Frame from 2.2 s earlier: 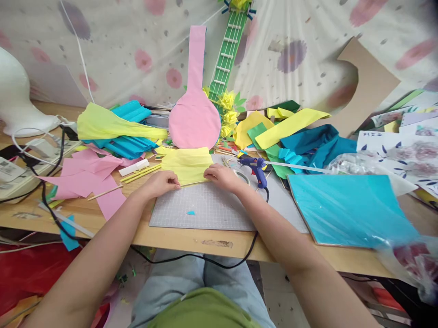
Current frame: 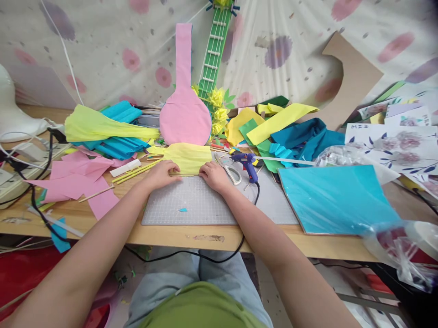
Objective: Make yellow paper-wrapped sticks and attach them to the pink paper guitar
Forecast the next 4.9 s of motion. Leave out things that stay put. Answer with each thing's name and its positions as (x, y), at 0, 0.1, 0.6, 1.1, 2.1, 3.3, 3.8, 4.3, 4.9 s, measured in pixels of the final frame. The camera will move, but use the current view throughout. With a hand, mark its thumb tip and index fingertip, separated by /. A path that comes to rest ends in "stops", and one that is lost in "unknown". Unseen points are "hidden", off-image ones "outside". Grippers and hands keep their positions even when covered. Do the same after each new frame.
left hand: (182, 178)/(179, 174) (184, 177)/(181, 174) (187, 177)/(184, 176) (185, 176)/(183, 176) (182, 167)/(183, 160) (183, 174)/(184, 176) (182, 178)/(186, 175) (184, 181)/(186, 173) (185, 178)/(185, 170)
right hand: (199, 174)/(200, 174) (200, 174)/(200, 174) (199, 176)/(200, 174) (200, 174)/(200, 175) (192, 175)/(191, 177) (204, 173)/(194, 169) (203, 176)/(195, 174) stops

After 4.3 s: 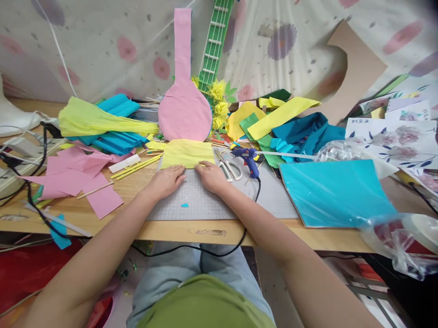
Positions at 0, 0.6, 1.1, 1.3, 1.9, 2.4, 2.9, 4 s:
yellow crepe paper sheet: (188, 152) (188, 152) (187, 151) (189, 149) (190, 152) (188, 156) (173, 146) (173, 142)
stick wrapped in yellow paper: (190, 168) (189, 166) (189, 165) (187, 159) (184, 159) (180, 159) (172, 153) (173, 150)
white-handled scissors: (229, 167) (229, 167) (229, 167) (229, 167) (229, 167) (223, 167) (223, 168) (197, 159)
left hand: (185, 176)/(187, 168) (186, 174)/(186, 165) (185, 171)/(186, 164) (183, 162)/(184, 160) (184, 157)/(184, 158) (177, 154)/(177, 154) (170, 151)/(167, 151) (170, 151)/(171, 148)
right hand: (201, 172)/(196, 171) (199, 171)/(194, 169) (193, 165)/(194, 167) (194, 162)/(195, 163) (188, 165)/(191, 164) (226, 174)/(231, 172) (227, 175)/(232, 171) (186, 159)/(195, 176)

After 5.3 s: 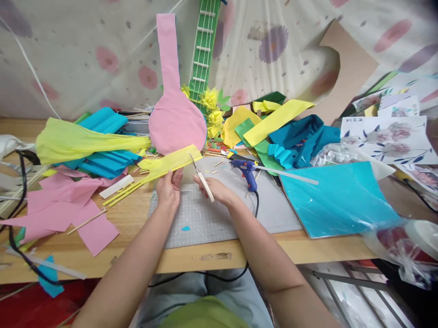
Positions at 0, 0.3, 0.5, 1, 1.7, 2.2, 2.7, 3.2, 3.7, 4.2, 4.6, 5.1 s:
yellow crepe paper sheet: (171, 161) (172, 164) (172, 163) (175, 164) (175, 164) (176, 164) (172, 164) (175, 163) (174, 163) (173, 163) (178, 169) (179, 171)
white-handled scissors: (202, 179) (204, 181) (207, 182) (205, 182) (203, 181) (204, 181) (204, 181) (204, 180) (203, 180) (215, 183) (226, 189) (226, 189)

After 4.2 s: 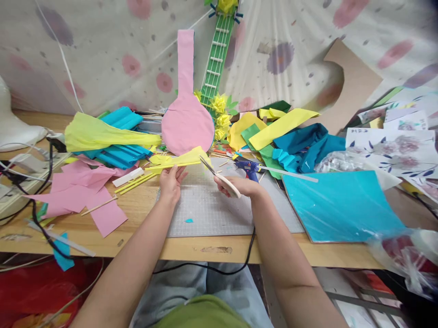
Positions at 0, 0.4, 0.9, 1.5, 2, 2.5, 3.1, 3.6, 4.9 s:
yellow crepe paper sheet: (182, 159) (186, 165) (186, 167) (187, 166) (187, 166) (188, 168) (188, 168) (190, 168) (191, 168)
stick wrapped in yellow paper: (181, 164) (184, 168) (183, 169) (184, 170) (184, 171) (184, 172) (184, 171) (187, 172) (188, 171)
white-handled scissors: (220, 178) (230, 184) (230, 185) (228, 182) (225, 181) (226, 180) (222, 182) (221, 181) (215, 177)
left hand: (178, 165)/(175, 164) (184, 167)/(182, 167) (183, 168)/(179, 168) (184, 168)/(180, 169) (184, 170)/(181, 171) (185, 170)/(182, 171) (186, 170)/(184, 170) (189, 171)/(184, 173) (192, 171)/(189, 172)
right hand: (212, 180)/(222, 190) (224, 193)/(236, 199) (227, 194)/(238, 198) (222, 192)/(232, 196) (218, 189)/(230, 191) (221, 186)/(234, 188) (218, 190)/(231, 192) (216, 188)/(229, 190) (209, 185)/(224, 187)

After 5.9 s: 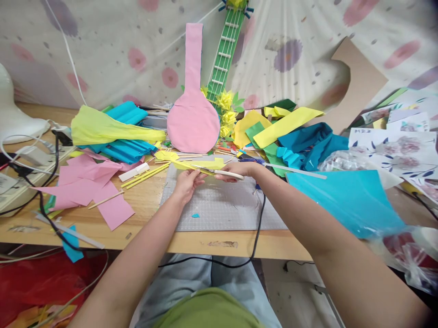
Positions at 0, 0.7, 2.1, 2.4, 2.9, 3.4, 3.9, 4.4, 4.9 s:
white-handled scissors: (220, 172) (216, 171) (212, 165) (212, 165) (215, 165) (211, 162) (205, 161) stops
right hand: (214, 179)/(228, 182) (211, 179)/(224, 179) (203, 172)/(218, 174) (203, 173)/(217, 174) (205, 174)/(218, 175) (198, 171)/(214, 172) (194, 171)/(207, 172) (192, 169)/(206, 171) (192, 168)/(205, 173)

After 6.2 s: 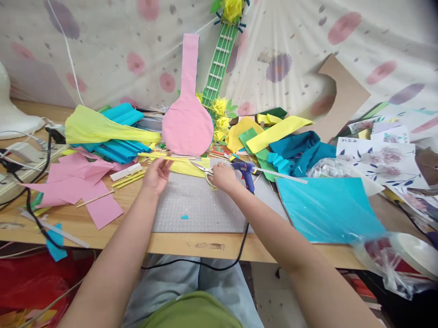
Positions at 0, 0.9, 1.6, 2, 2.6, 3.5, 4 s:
stick wrapped in yellow paper: (168, 158) (181, 166) (179, 165) (179, 164) (181, 164) (183, 165) (185, 166)
blue hot glue gun: (245, 172) (242, 171) (222, 186) stops
left hand: (163, 159)/(164, 156) (185, 168)/(183, 166) (184, 166)/(181, 166) (183, 166)/(180, 166) (186, 167)/(183, 166) (187, 168)/(184, 167) (190, 170)/(187, 168)
right hand: (209, 176)/(214, 171) (238, 173)/(242, 174) (217, 187)/(218, 186) stops

